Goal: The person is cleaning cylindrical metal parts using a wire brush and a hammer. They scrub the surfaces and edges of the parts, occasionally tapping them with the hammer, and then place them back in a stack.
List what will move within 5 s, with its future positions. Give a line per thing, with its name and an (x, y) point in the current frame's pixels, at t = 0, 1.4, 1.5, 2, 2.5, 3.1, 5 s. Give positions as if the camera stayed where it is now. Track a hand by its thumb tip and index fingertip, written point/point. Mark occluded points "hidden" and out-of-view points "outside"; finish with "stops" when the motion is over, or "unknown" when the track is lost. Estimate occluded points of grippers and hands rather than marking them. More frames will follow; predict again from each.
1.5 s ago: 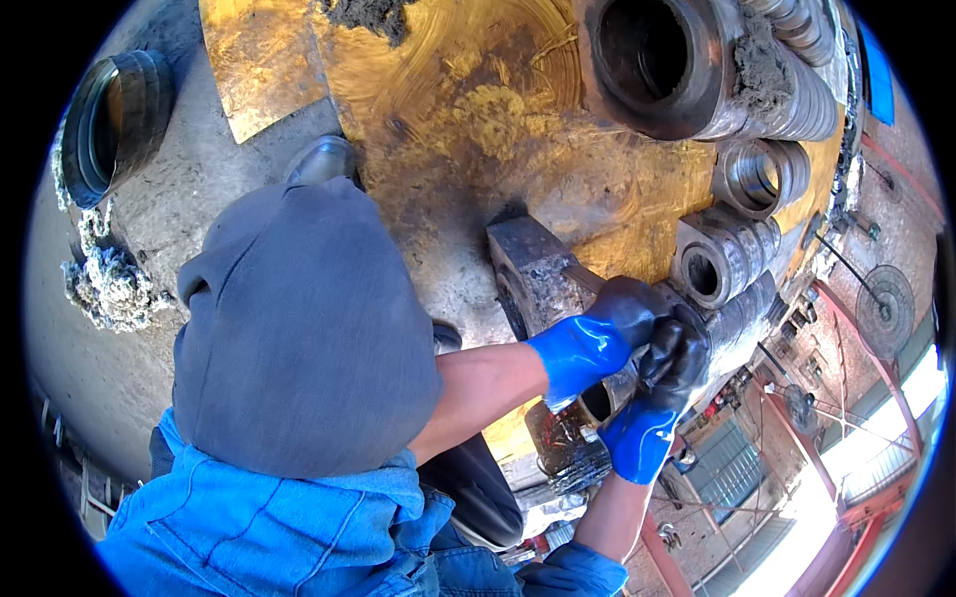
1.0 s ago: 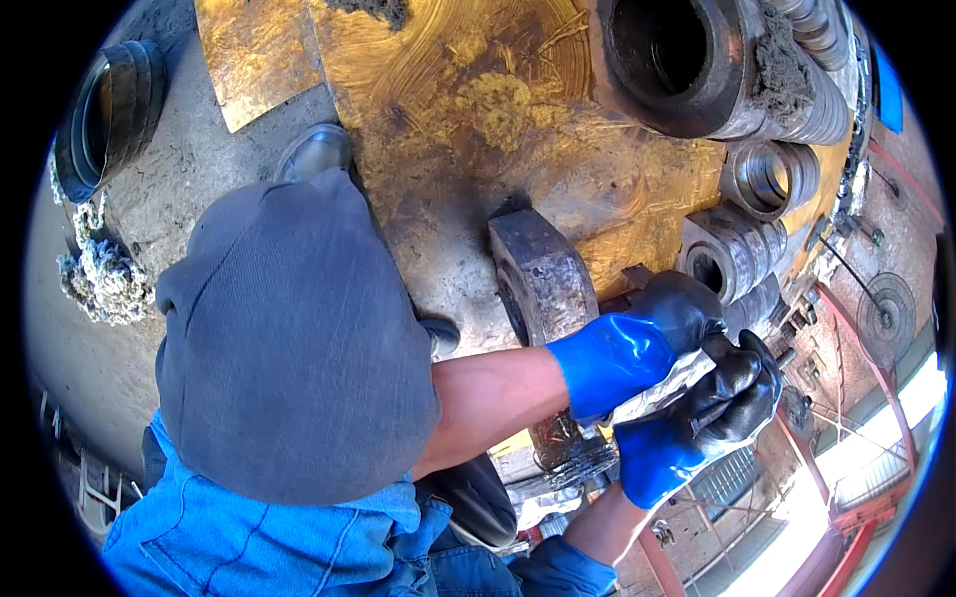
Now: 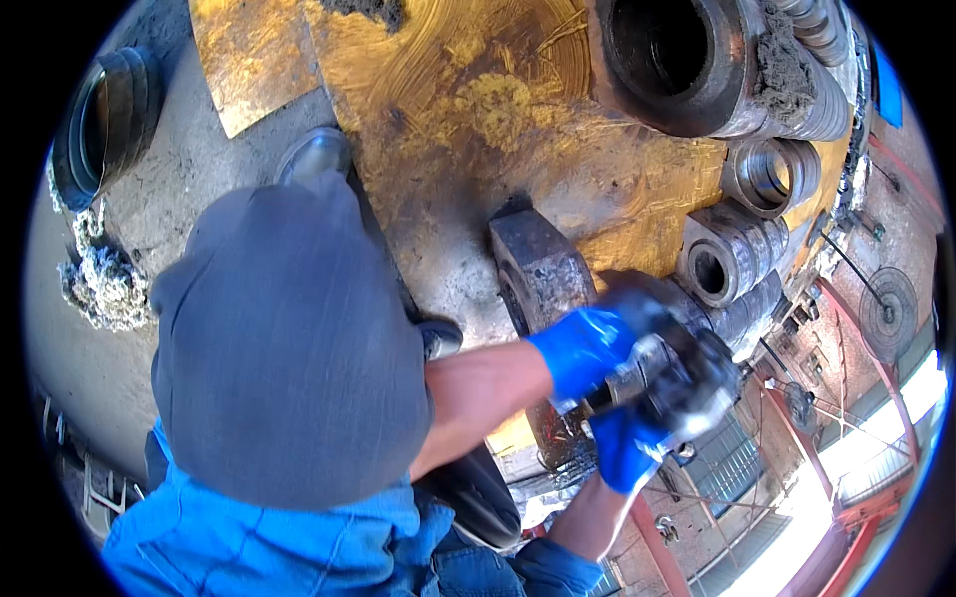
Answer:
flat metal scraper with a cross handle: (621, 285) (617, 277) (617, 276) (620, 275) (609, 278) hidden (592, 402)
left hand: (649, 320)/(656, 320) (675, 325)/(676, 321) (651, 326)/(655, 320) (662, 319)/(663, 314) (673, 320)/(675, 313) (648, 314)/(650, 311) (609, 368)/(617, 359)
right hand: (677, 345)/(676, 337) (681, 334)/(688, 325) (660, 330)/(662, 323) (684, 322)/(678, 314) (692, 322)/(687, 310) (691, 321)/(685, 311) (626, 408)/(645, 384)

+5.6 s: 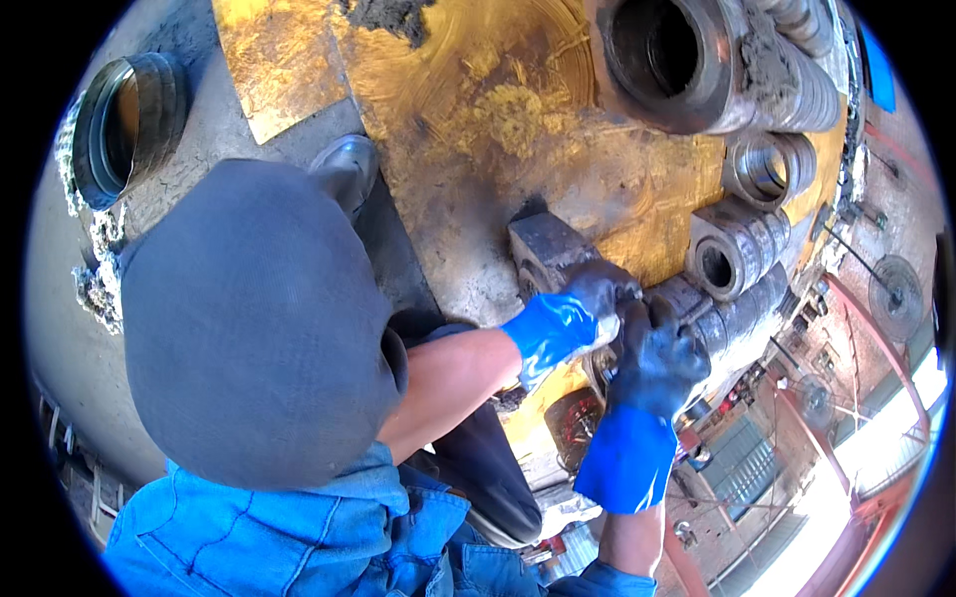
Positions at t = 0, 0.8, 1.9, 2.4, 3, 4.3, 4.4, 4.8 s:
flat metal scraper with a cross handle: (600, 373) (617, 390) hidden hidden hidden (566, 441) (547, 424) (567, 369)
left hand: (616, 337)/(617, 336) (624, 344)/(630, 339) (621, 364)/(620, 359) (642, 343)/(644, 339) (616, 329)/(622, 329) (555, 419)/(553, 412) (555, 408)/(553, 400) (631, 350)/(650, 345)

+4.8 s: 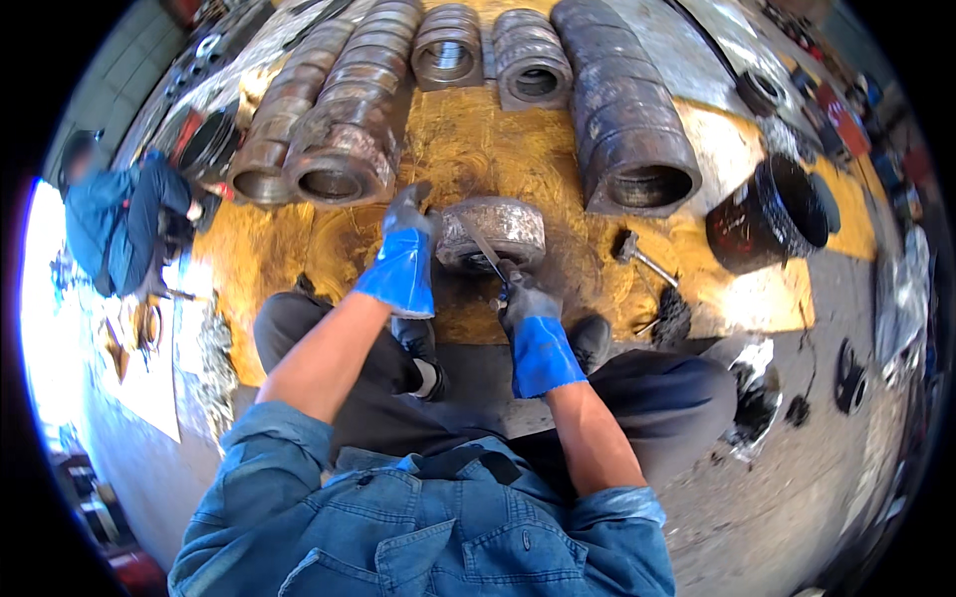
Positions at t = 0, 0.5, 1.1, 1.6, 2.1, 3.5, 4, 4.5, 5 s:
flat metal scraper with a cross handle: (487, 251) (488, 234) (540, 258) (536, 288) (536, 290) (561, 289) (534, 259) (545, 277) (533, 249)
left hand: (440, 206)/(437, 190) (507, 258)/(500, 262) (541, 288)/(535, 293) (506, 233)/(508, 221) (511, 211)/(506, 195) (509, 208)/(509, 193) (503, 208)/(505, 193) stops
right hand: (509, 295)/(509, 264) (494, 312)/(506, 295) (516, 311)/(528, 306) (516, 302)/(514, 294) (524, 314)/(516, 306) (550, 300)/(539, 300) (530, 290)/(530, 281) (543, 292)/(538, 291) (533, 281)/(525, 282)

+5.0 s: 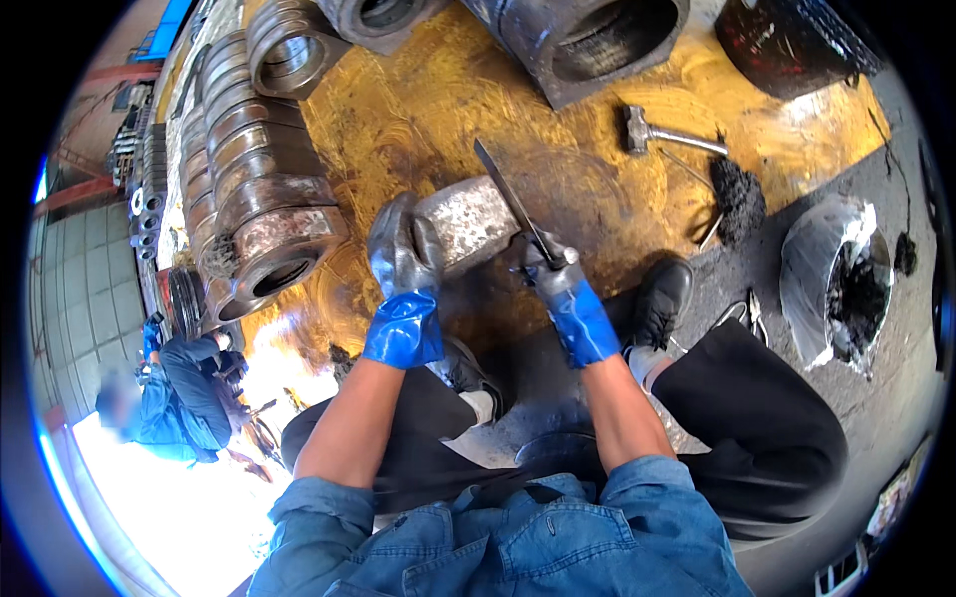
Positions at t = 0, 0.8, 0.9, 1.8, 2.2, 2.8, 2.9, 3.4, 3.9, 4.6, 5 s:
flat metal scraper with a cross handle: (514, 203) (552, 229) (559, 270) (527, 249) (529, 274) (494, 338) (487, 344) (466, 259) (759, 136) (716, 262) (715, 273)
left hand: (419, 221)/(410, 199) (427, 211)/(420, 193) (423, 214)/(418, 194) (426, 214)/(420, 192) (426, 215)/(418, 193) (428, 221)/(418, 194) (429, 221)/(419, 192) (432, 222)/(421, 193) (432, 218)/(421, 190) (425, 218)/(418, 191) (391, 249)/(377, 237)
right hand: (534, 246)/(527, 249) (569, 262)/(565, 251) (584, 281)/(581, 260) (604, 278)/(588, 248) (598, 278)/(573, 257) (580, 327)/(562, 299) (574, 325)/(553, 295) (553, 275)/(539, 250) (796, 146)/(798, 144) (740, 309)/(730, 313) (817, 222)/(807, 225)

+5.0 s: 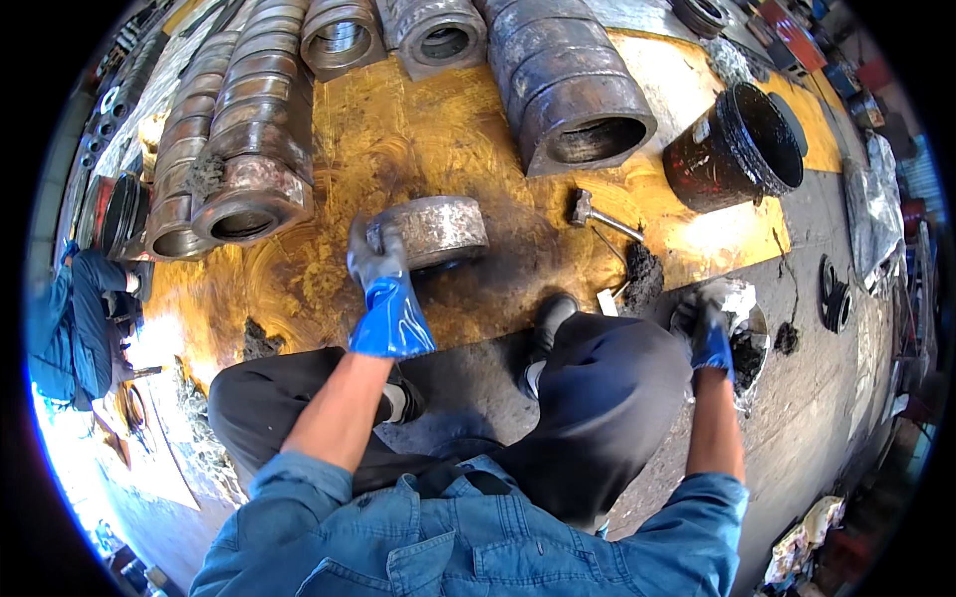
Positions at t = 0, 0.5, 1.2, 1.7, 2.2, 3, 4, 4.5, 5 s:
flat metal scraper with a cross handle: (608, 304) (608, 304) (608, 304) (608, 304) (608, 304) (608, 304) (608, 304) (589, 331) (640, 349)
thick steel ring block with a flat base: (430, 234) (415, 242) (423, 258) (500, 237) (518, 194) (508, 207) stops
left hand: (375, 226)/(363, 214) (378, 268)/(402, 268) (383, 265)/(415, 245) (503, 284)/(489, 278) (533, 185)/(542, 198) (393, 167)/(412, 184) (407, 171)/(428, 187) (410, 145)/(436, 161) (429, 139)/(452, 155)
right hand: (690, 283)/(682, 287) (440, 168)/(440, 170) (430, 211)/(419, 223) (522, 196)/(526, 214) (596, 179)/(596, 186) (593, 400)/(586, 416) (595, 361)/(598, 369) (592, 362)/(594, 364) (636, 340)/(630, 338)

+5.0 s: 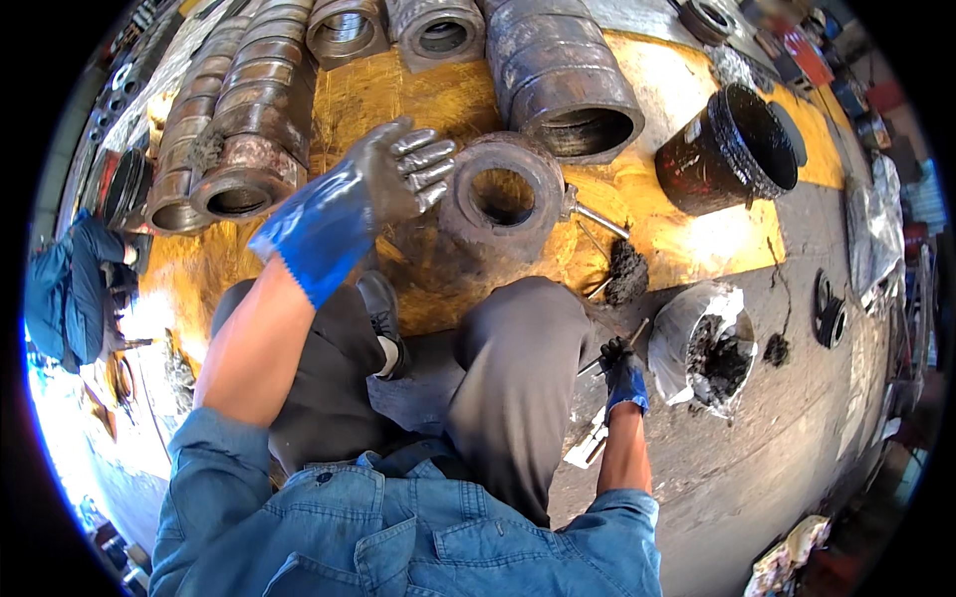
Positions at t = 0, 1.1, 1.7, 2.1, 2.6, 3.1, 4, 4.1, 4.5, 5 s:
flat metal scraper with a cross handle: (624, 346) (549, 237) (559, 216) (560, 215) (525, 233) (522, 229) (521, 232) (514, 244) (519, 245) (505, 258)
left hand: (409, 116)/(434, 134) (585, 227)/(608, 234) (595, 204)/(615, 211) (587, 201)/(611, 202) (554, 221)/(578, 225) (548, 224)/(560, 229) (543, 241)/(555, 239) (538, 245)/(552, 244) (532, 245)/(548, 248) (531, 254)/(550, 262)
right hand: (624, 339)/(618, 337) (601, 251)/(597, 250) (611, 229)/(608, 227) (610, 229)/(608, 231) (572, 234)/(583, 241) (570, 247)/(581, 249) (563, 256)/(571, 250) (557, 263)/(561, 254) (554, 263)/(562, 257) (545, 273)/(548, 284)

